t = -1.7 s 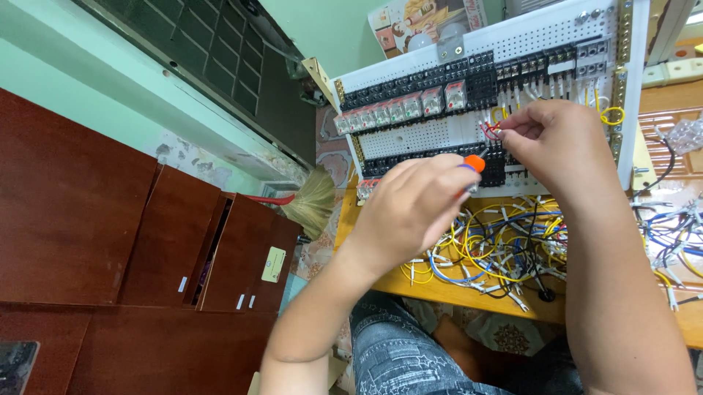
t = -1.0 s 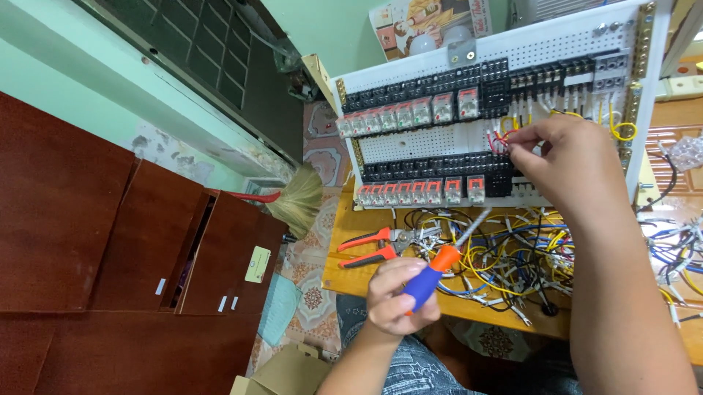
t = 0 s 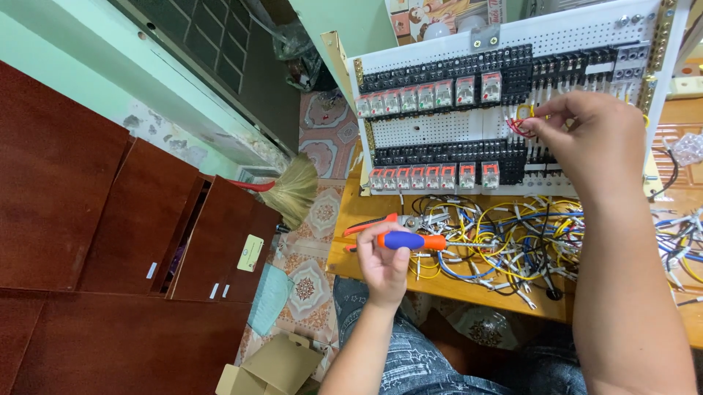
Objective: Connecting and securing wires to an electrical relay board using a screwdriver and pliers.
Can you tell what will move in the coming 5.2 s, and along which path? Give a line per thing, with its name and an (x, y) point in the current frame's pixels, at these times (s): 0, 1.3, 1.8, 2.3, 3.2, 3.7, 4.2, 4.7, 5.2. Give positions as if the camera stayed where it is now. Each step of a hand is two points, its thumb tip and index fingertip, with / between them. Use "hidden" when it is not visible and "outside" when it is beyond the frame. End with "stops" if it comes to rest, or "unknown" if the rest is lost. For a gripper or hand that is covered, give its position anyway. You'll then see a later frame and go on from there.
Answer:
orange and blue screwdriver: (431, 242) (496, 176) (519, 189) (536, 181) (543, 176) (535, 170) (546, 171) (546, 196) (557, 198)
left hand: (404, 251)/(390, 230) (482, 210)/(478, 190) (509, 218)/(533, 214) (537, 212)/(574, 206) (543, 195)/(566, 182) (562, 208)/(540, 171) (591, 211)/(554, 187) (506, 187)/(483, 133) (505, 189)/(498, 140)
right hand: (528, 121)/(540, 117) (530, 131)/(531, 125) (537, 148)/(531, 143) (542, 155)/(525, 147) (543, 159)/(525, 147) (547, 157)/(520, 147) (535, 173)/(519, 141) (534, 209)/(533, 172) (545, 213)/(567, 196)

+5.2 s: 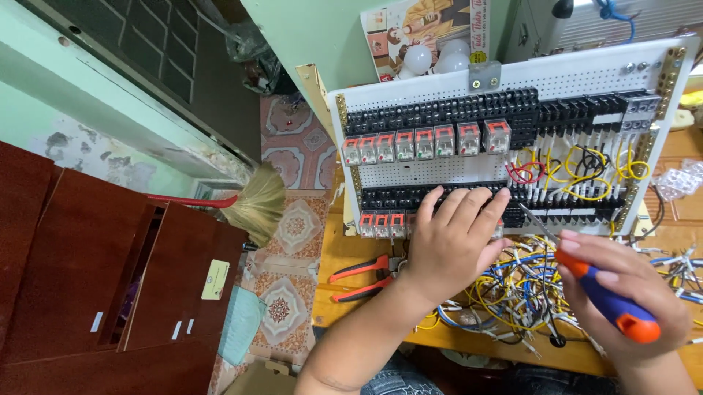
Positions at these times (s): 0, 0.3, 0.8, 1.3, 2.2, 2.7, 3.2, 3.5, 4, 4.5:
orange and blue screwdriver: (578, 267) (579, 260) (571, 262) (555, 257) (565, 265) (563, 254) (563, 254) (559, 255) (553, 259) (558, 256)
left hand: (509, 241)/(505, 194) (496, 237)/(502, 194) (496, 224)/(503, 194) (498, 223)/(504, 194) (499, 231)/(504, 195) (497, 235)/(504, 195) (496, 235)/(505, 194) (497, 234)/(502, 194) (494, 233)/(506, 193) (492, 236)/(505, 195)
right hand: (561, 277)/(594, 272) (559, 267)/(599, 268) (553, 270)/(590, 269) (541, 268)/(559, 252) (542, 285)/(577, 270) (545, 273)/(583, 260) (565, 299)/(566, 247) (558, 297)/(590, 312) (553, 329)/(596, 303) (568, 326)/(586, 285)

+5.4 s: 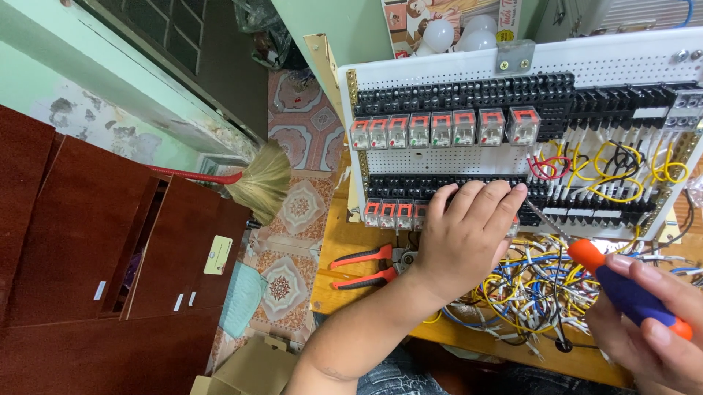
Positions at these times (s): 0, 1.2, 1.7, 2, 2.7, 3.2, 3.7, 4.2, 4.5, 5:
orange and blue screwdriver: (590, 259) (562, 266) (568, 255) (562, 249) (562, 262) (566, 250) (573, 246) (575, 240) (583, 251) (574, 246)
right hand: (594, 304)/(655, 315) (569, 328)/(558, 246) (605, 320)/(590, 310) (596, 353)/(556, 314) (548, 323)/(578, 319) (586, 335)/(593, 273) (603, 338)/(599, 324) (604, 313)/(640, 311) (632, 360)/(628, 343) (598, 314)/(656, 299)

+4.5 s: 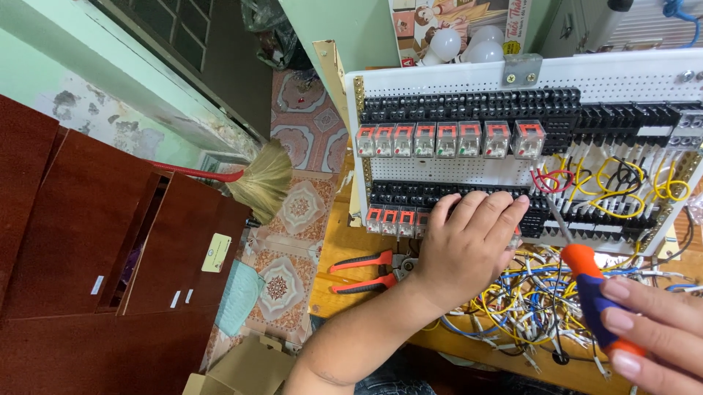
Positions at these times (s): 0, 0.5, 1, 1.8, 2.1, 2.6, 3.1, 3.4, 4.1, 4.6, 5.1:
orange and blue screwdriver: (582, 263) (573, 259) (571, 259) (531, 269) (546, 273) (555, 281) (536, 295) (554, 286) (583, 216) (638, 223) hidden
left hand: (511, 242)/(523, 201) (512, 241)/(524, 200) (515, 242)/(525, 199) (510, 249)/(525, 200) (517, 242)/(524, 201) (550, 277)/(556, 214) (580, 314)/(608, 358) (547, 317)/(608, 351) (575, 243)/(576, 237) (623, 245)/(698, 233) (629, 235)/outside
right hand: (628, 374)/(624, 357) (595, 327)/(653, 315) (611, 340)/(628, 289) (554, 368)/(519, 342) (529, 349)/(553, 345) (554, 343)/(554, 377) (576, 254)/(624, 202) (546, 229)/(565, 206) (549, 216)/(553, 191) (548, 209)/(562, 203) (553, 214)/(558, 197)

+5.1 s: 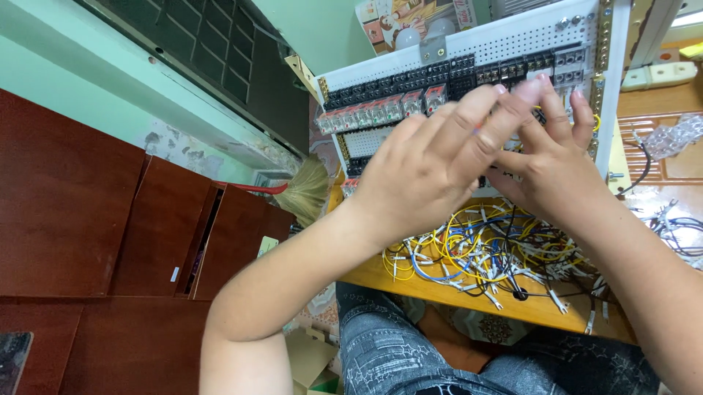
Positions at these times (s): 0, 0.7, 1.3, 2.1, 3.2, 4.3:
orange and blue screwdriver: hidden hidden (468, 140) hidden (471, 124) (435, 114)
left hand: (472, 144)/(523, 102) (493, 157)/(534, 120) (480, 164)/(493, 161) (476, 151)/(507, 128) (474, 148)/(524, 95) (446, 124)/(424, 124)
right hand: (485, 158)/(482, 143) (486, 171)/(486, 121) (482, 166)/(483, 129) (483, 165)/(490, 115) outside (605, 88)/(615, 57)

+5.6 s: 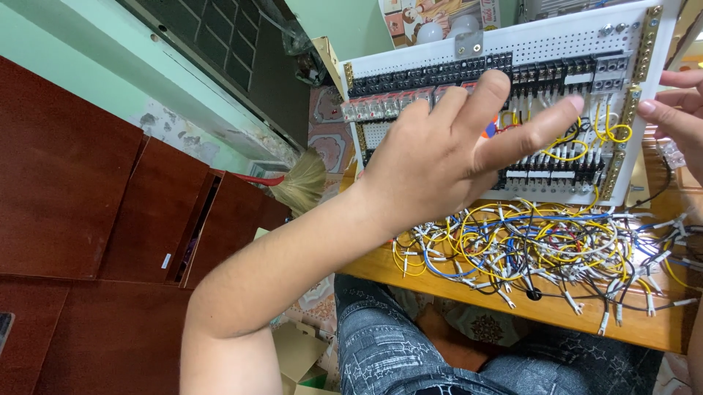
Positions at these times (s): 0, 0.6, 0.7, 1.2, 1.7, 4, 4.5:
orange and blue screwdriver: (491, 128) (481, 119) (479, 118) (468, 117) (482, 111) hidden hidden
short black wire: hidden hidden hidden hidden hidden outside (596, 130)
left hand: (490, 132)/(566, 98) (531, 145)/(482, 140) (522, 141)/(471, 130) (496, 136)/(465, 134) (483, 105)/(490, 104) unknown
right hand: (638, 108)/(654, 79) (640, 107)/(660, 82) (644, 105)/(664, 80) (642, 107)/(662, 80) (642, 106)/(661, 79) outside (672, 56)/(669, 68)

